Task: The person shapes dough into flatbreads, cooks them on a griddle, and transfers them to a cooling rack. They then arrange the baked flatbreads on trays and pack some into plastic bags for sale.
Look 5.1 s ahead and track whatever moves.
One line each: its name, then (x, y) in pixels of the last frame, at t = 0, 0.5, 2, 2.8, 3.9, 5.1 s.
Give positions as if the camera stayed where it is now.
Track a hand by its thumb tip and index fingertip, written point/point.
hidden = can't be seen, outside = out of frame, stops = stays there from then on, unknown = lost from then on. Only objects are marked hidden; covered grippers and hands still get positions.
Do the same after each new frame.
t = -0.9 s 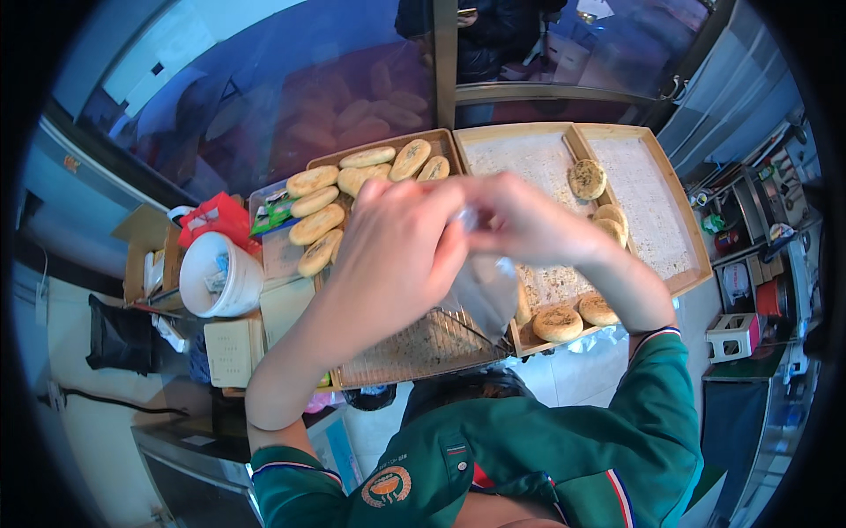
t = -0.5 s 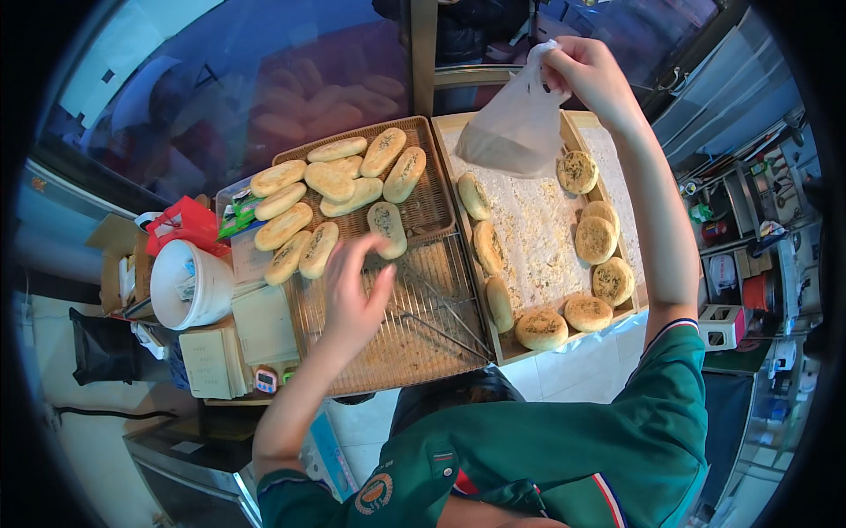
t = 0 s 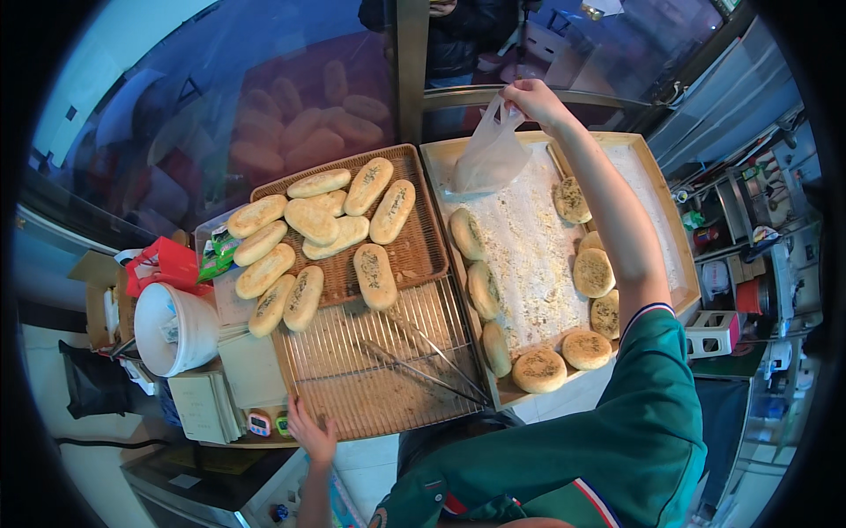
clear plastic bag with flatbread: (490, 156) (466, 152) (454, 165) stops
metal tongs: (430, 366) (430, 366) (413, 303) (422, 267) (444, 256) (431, 251)
oval seed-topped flatbread: (375, 276) (375, 276) (349, 278) (337, 288) stops
right hand: (499, 91)/(499, 100) (478, 98)/(483, 85) (407, 307)/(405, 314) (431, 279)/(430, 283) (452, 262)/(450, 268) (438, 249)/(435, 256)

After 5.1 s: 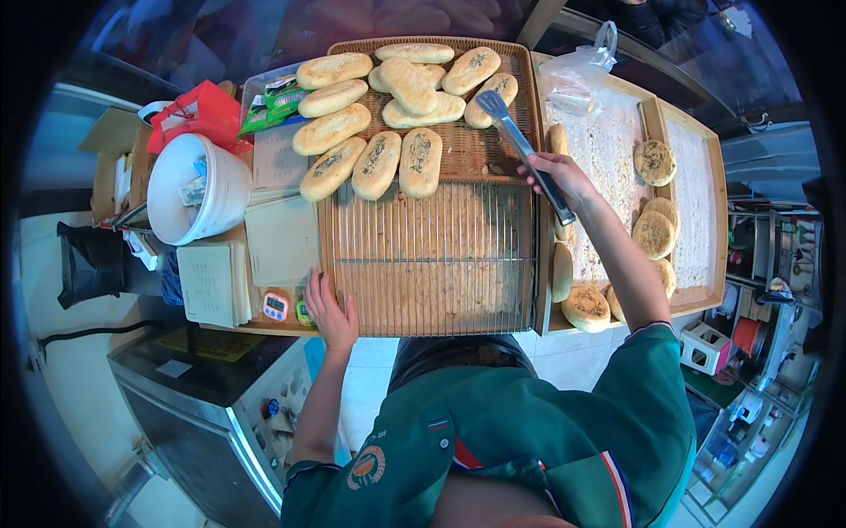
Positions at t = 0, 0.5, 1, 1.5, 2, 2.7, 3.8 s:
metal tongs: (524, 154) (518, 204) (502, 116) (563, 182) (567, 249) (430, 280) (430, 280)
oval seed-topped flatbread: (490, 100) (459, 164) stops
oval seed-topped flatbread: (471, 70) (471, 70) (470, 70) (509, 157) (500, 164) stops
left hand: (350, 296)/(325, 274) (349, 294)/(325, 273) (346, 295)/(321, 274) (347, 297)/(323, 275) (347, 296)/(323, 274) (331, 330)/(311, 296) (222, 371)/(258, 321)
right hand: (533, 155)/(524, 161) (542, 210)/(534, 223) (509, 114)/(498, 122) (581, 187)/(574, 197) (595, 283)/(587, 259) (395, 318)/(404, 273) (289, 459)/(235, 429)

